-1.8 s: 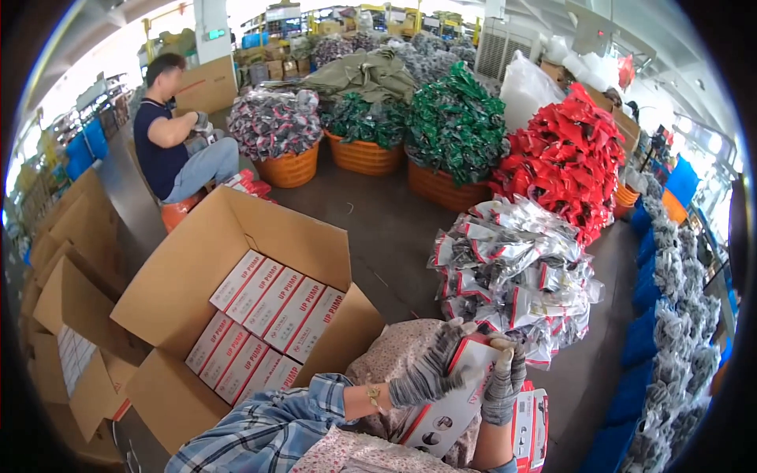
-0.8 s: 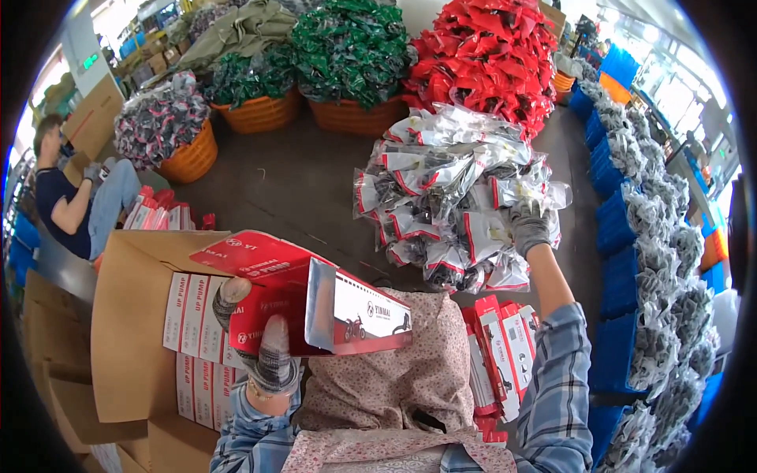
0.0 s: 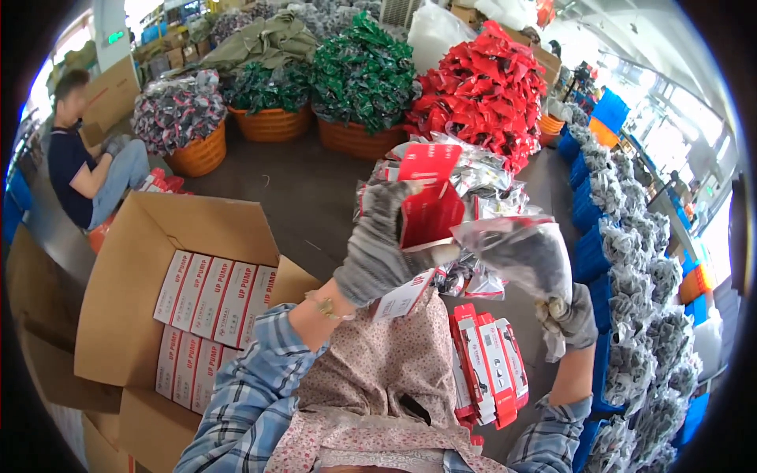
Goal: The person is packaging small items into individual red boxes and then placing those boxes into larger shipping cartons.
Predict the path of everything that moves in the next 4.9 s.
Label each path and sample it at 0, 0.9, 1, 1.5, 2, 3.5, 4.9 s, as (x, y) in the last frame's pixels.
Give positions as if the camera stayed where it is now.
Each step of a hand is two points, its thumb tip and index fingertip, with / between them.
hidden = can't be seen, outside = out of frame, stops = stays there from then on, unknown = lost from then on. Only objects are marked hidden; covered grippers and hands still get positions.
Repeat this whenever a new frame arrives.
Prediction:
red and white UP PUMP box: (426, 225) (387, 199) (390, 200) (408, 204) (433, 248) hidden (404, 278)
part in clear plastic bag: (520, 254) (502, 186) (487, 197) (457, 231) (456, 244) hidden hidden
left hand: (441, 243)/(416, 190) (427, 250)/(388, 195) (429, 252)/(393, 198) (447, 270)/(408, 208) (463, 289)/(436, 226) (391, 272)/(347, 203) (412, 312)/(397, 274)
right hand: (553, 303)/(544, 300) (585, 239)/(585, 217) (580, 224)/(578, 215) (490, 234)/(496, 214) (466, 261)/(457, 245) (336, 236)/(326, 172) (422, 314)/(429, 271)

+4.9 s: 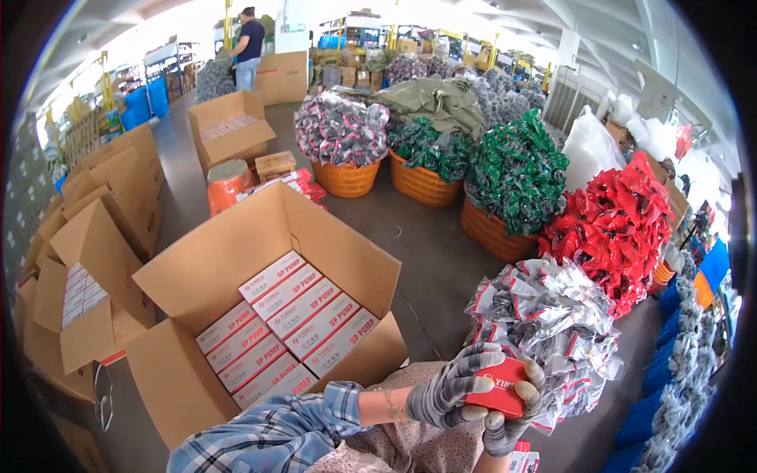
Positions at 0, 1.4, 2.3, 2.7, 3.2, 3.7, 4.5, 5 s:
red and white UP PUMP box: (499, 388) (262, 272) (241, 372) (263, 372) stops
red and white UP PUMP box: hidden hidden outside outside outside (533, 403) (494, 432) (480, 428)
left hand: (485, 415)/(495, 382) (277, 275)/(276, 263) (253, 367)/(251, 356) (312, 336)/(304, 316) (405, 367)/(404, 354) (478, 380)/(487, 369) (493, 448)/(507, 374) (502, 421)/(517, 350)
right hand: (494, 420)/(517, 389) (554, 412)/(568, 393) outside outside outside (520, 453)/(523, 448) (526, 415)/(540, 397) (534, 388)/(547, 363)

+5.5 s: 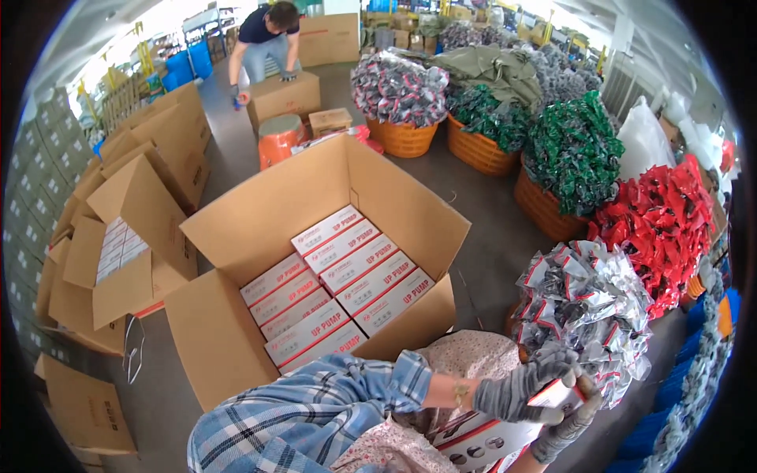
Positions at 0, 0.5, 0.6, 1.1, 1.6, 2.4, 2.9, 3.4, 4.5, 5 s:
red and white UP PUMP box: (503, 428) (502, 427) (494, 429) (487, 372) (511, 300) (537, 297) (576, 295) (583, 328) (573, 344) (561, 356)
part in clear plastic bag: hidden hidden hidden hidden hidden (607, 311) (671, 323) (625, 350) (622, 363) (598, 360)
left hand: (558, 413)/(576, 385) (561, 381)/(568, 361) (554, 392)/(559, 374) (507, 344)/(514, 323) (528, 321)/(516, 269) (549, 336)/(551, 265) (576, 326)/(580, 264) (575, 383)/(592, 314) (561, 400)/(594, 325) (551, 409)/(583, 335)
right hand: (581, 399)/(583, 383) (586, 388)/(585, 376) (578, 390)/(570, 383) (520, 390)/(537, 372) (534, 356)/(542, 321) (629, 313)/(630, 311) unknown

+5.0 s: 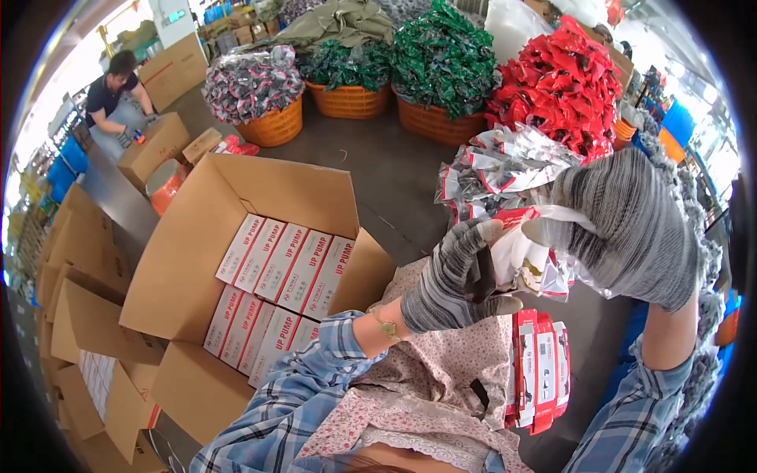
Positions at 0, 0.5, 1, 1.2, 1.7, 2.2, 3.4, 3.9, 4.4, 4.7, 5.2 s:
red and white UP PUMP box: (499, 254) (501, 241) (491, 263) (485, 243) (481, 240) (494, 250) (488, 235) (489, 218) (440, 250) (223, 276) (258, 327)
part in clear plastic bag: (530, 246) (574, 229) (510, 253) (493, 253) hidden hidden hidden hidden hidden hidden hidden
left hand: (517, 311)/(503, 227) (513, 288)/(496, 214) (503, 300)/(484, 228) (494, 295)/(477, 221) (482, 293)/(465, 221) (490, 315)/(481, 240) (487, 273)/(486, 234) (484, 266)/(480, 238) (458, 301)/(413, 230) (257, 271)/(239, 258) (254, 319)/(249, 324)
right hand: (549, 241)/(563, 220) (603, 212)/(613, 166) (521, 233)/(537, 225) (492, 251)/(502, 246) (498, 284)/(496, 266) (494, 283)/(482, 265) (492, 278)/(506, 241) (508, 266)/(505, 241) (482, 296)/(484, 238) (569, 286)/(578, 261) (592, 355)/(596, 351)

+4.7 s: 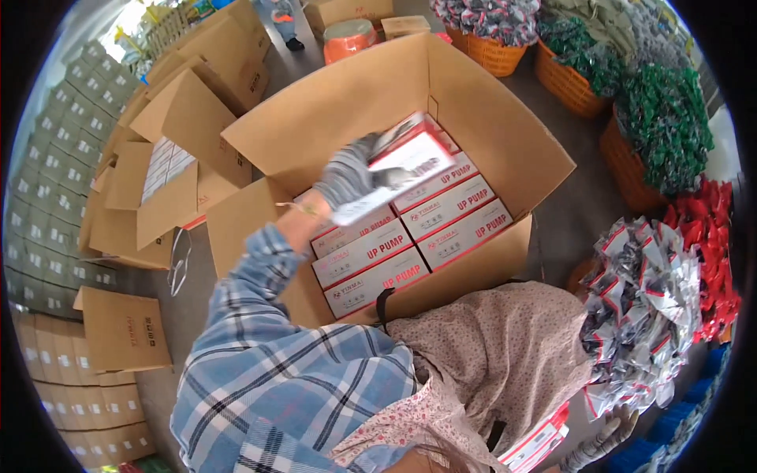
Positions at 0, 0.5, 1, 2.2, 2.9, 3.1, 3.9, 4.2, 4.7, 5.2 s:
red and white UP PUMP box: (393, 171) (356, 222) (337, 225) stops
red and white UP PUMP box: hidden (524, 453) (524, 442) (601, 451) (566, 372) (550, 381) (551, 396) (546, 403) (539, 426) (533, 428)
left hand: (407, 177)/(393, 150) (354, 208)/(345, 209) (345, 184)/(334, 173) (506, 226)/(512, 213) (562, 360)/(583, 338) (564, 362)/(583, 326) (566, 393)/(603, 338) (572, 385)/(606, 346) (572, 391)/(595, 363) (577, 399)/(598, 379)
right hand: (617, 419)/(637, 404) outside/(562, 472) (486, 455)/(507, 471) outside (587, 370)/(614, 365) (573, 376)/(590, 375) (602, 373)/(623, 356) (592, 382)/(601, 369) (593, 413)/(598, 388) (599, 409)/(597, 390)

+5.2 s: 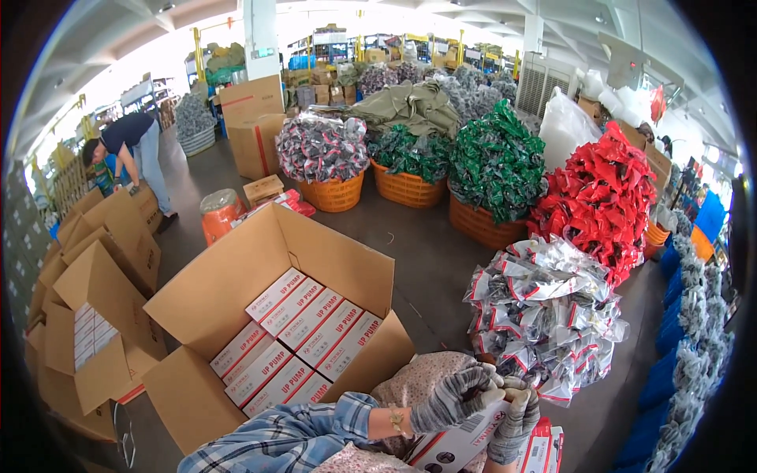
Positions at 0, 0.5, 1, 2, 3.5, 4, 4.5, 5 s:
red and white UP PUMP box: (461, 435) (443, 383) (452, 312) (524, 304) (491, 308) (494, 347) (498, 342) (490, 329)
part in clear plastic bag: hidden hidden (549, 321) (601, 317) hidden hidden hidden hidden
left hand: (494, 402)/(500, 379) (451, 311)/(460, 304) (434, 339)/(424, 288) (526, 335)/(513, 282) (486, 333)/(486, 297) (481, 374)/(496, 336) (484, 376)/(496, 341) (482, 351)/(483, 331)
right hand: (521, 395)/(512, 386) (460, 385)/(470, 363) (545, 304)/(554, 291) (635, 358)/(640, 342) (503, 320)/(513, 293) (493, 379)/(506, 350) (505, 373)/(515, 341) (511, 350)/(505, 336)

